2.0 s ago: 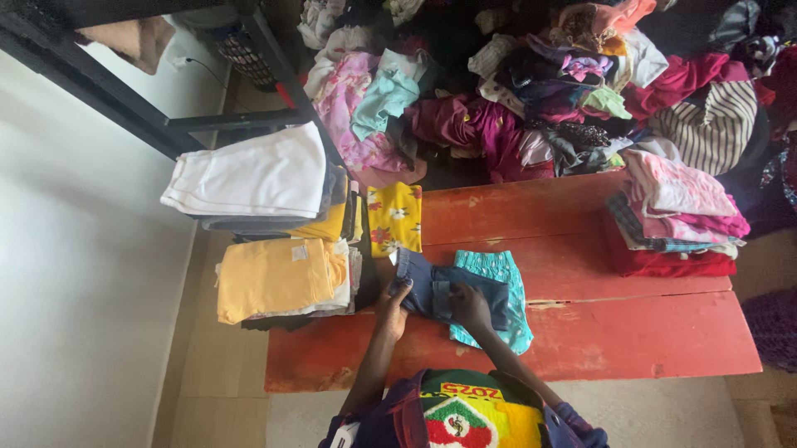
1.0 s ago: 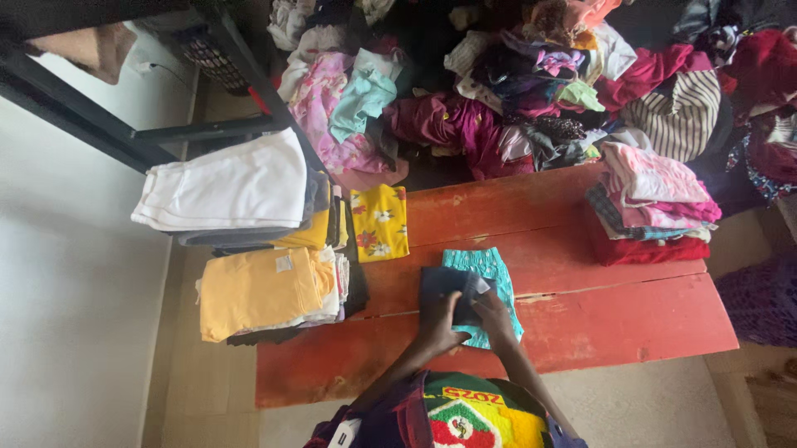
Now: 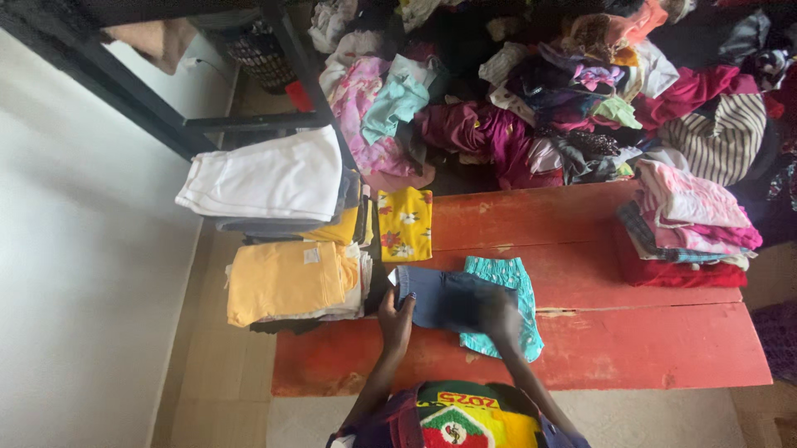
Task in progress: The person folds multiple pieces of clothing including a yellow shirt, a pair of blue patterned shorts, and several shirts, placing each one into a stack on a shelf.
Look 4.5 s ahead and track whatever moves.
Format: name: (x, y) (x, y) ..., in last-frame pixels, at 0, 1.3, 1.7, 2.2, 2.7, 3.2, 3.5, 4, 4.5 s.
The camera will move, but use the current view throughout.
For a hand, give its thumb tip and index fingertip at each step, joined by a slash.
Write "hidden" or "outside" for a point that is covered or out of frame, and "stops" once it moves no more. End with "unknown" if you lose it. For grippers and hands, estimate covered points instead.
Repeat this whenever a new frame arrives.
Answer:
dark blue denim jeans: (448, 299) (493, 301) (497, 301) (485, 303) (491, 303) stops
left hand: (411, 297)/(407, 286) (551, 323)/(555, 308) (453, 285)/(466, 283) (454, 294)/(442, 290) (448, 298)/(431, 287) (450, 295)/(440, 294) (449, 295)/(437, 291) (453, 292)/(439, 280) (455, 292)/(451, 289)
right hand: (485, 297)/(490, 293) (564, 312)/(564, 291) (478, 296)/(487, 275) (523, 300)/(533, 287) (536, 303)/(551, 292) (534, 281)/(533, 282) (531, 289)/(531, 288) stops

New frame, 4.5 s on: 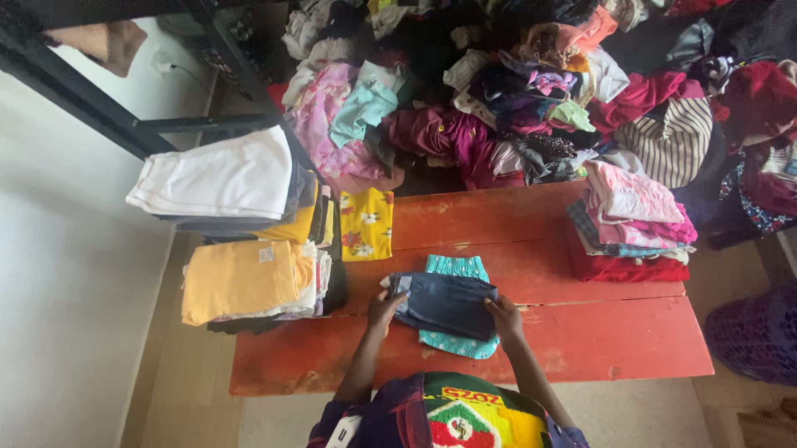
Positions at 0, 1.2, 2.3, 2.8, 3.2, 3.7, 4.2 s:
dark blue denim jeans: (445, 305) (285, 282) (247, 266) (246, 266) (243, 268) (230, 268) (230, 268)
left hand: (408, 293)/(406, 291) (213, 288)/(214, 282) (225, 277)/(212, 261) (225, 275)/(209, 256) (225, 274)/(212, 258) (292, 283)/(289, 265) (409, 324)/(400, 298)
right hand: (484, 295)/(483, 296) (337, 259)/(338, 256) (253, 281)/(255, 250) (250, 282)/(254, 250) (251, 290)/(251, 264) (336, 286)/(338, 261) (435, 333)/(445, 308)

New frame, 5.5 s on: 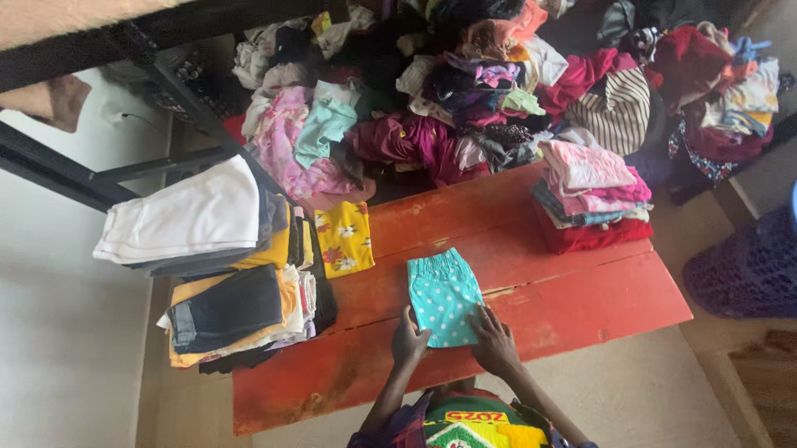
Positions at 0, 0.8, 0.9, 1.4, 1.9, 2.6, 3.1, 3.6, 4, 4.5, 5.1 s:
pink tie-dye garment: (588, 168) (588, 168) (588, 168) (588, 168) (588, 168) (582, 166) (584, 167) (534, 188) (483, 247) (467, 270) (462, 288)
left hand: (430, 329)/(407, 303) (446, 309)/(431, 280) (464, 303)/(451, 272) (541, 258)/(540, 226) (588, 201)/(601, 168) (586, 184)/(594, 169) (575, 136)/(576, 126) (505, 155)/(506, 153) (455, 245)/(456, 244) (462, 283)/(453, 261) (415, 306)/(398, 290)
right hand: (476, 349)/(470, 315) (479, 335)/(475, 305) (485, 323)/(480, 293) (558, 259)/(562, 227) (600, 215)/(610, 192) (593, 216)/(614, 190) (600, 212)/(621, 188) (588, 219)/(573, 208) (507, 286)/(499, 241) (483, 271)/(475, 264) (509, 287)/(505, 285)

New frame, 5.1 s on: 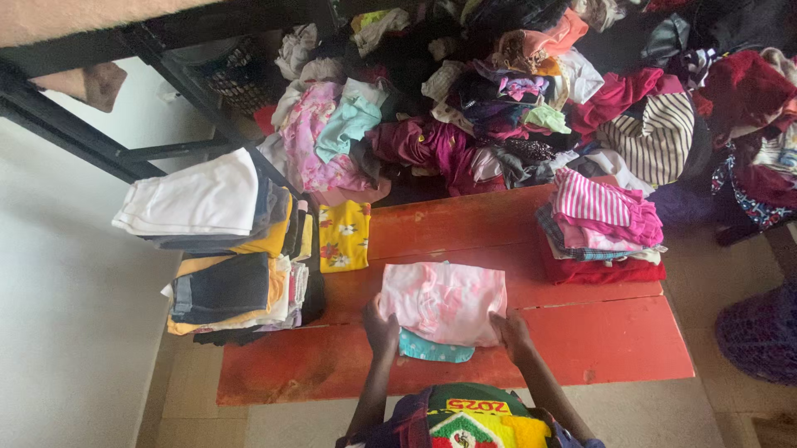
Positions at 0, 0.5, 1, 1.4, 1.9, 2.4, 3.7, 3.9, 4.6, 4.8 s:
left hand: (392, 310)/(379, 292) (441, 320)/(414, 288) (425, 297)/(416, 279) (356, 296)/(361, 285) (374, 307)/(373, 297) (381, 320)/(370, 316) (416, 332)/(418, 311) (418, 346)/(427, 338) (415, 321)/(425, 313) (410, 313)/(419, 305)
right hand: (488, 308)/(485, 306) (481, 309)/(487, 317) (488, 309)/(488, 312) (525, 303)/(524, 310) (528, 313)/(529, 302) (464, 304)/(463, 290) (493, 359)/(489, 347) (493, 370)/(487, 363) (528, 327)/(527, 317) (516, 302)/(518, 284)

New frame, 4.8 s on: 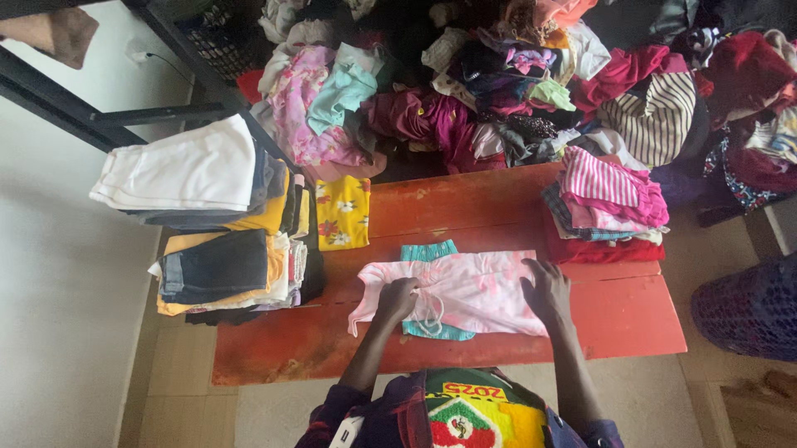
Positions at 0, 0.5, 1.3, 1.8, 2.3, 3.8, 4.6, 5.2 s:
left hand: (416, 293)/(424, 284) (391, 292)/(390, 289) (397, 265)/(404, 265) (402, 300)/(390, 291) (391, 310)/(392, 302) (490, 308)/(485, 300) (491, 305)/(489, 299) (483, 283)/(484, 275)
right hand: (523, 280)/(525, 262) (498, 309)/(498, 295) (435, 287)/(438, 265) (427, 289)/(422, 279) (432, 292)/(418, 282) (544, 293)/(548, 286) (534, 302)/(552, 296) (516, 293)/(507, 284)

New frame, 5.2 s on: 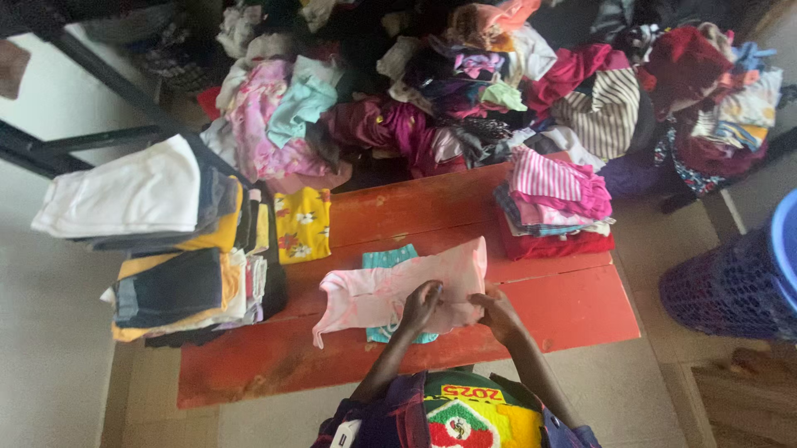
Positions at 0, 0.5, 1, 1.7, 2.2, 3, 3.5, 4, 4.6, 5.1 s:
pink tie-dye garment: (405, 289) (391, 289) (362, 295) (360, 295) stops
left hand: (440, 288)/(442, 281) (381, 291)/(379, 274) (325, 291)/(317, 277) (328, 290)/(309, 277) (307, 296)/(291, 279) (305, 323)/(301, 322) (352, 296)/(341, 272) (356, 297)/(343, 274) (356, 305)/(344, 281) (373, 339)/(380, 357)
right hand: (470, 296)/(464, 288) (414, 294)/(406, 284) (414, 290)/(410, 283) (392, 304)/(396, 295) (391, 306)/(398, 301) (391, 306)/(398, 301) (398, 291)/(402, 287) (363, 306)/(366, 276) (369, 303)/(372, 273) (394, 285)/(409, 266)

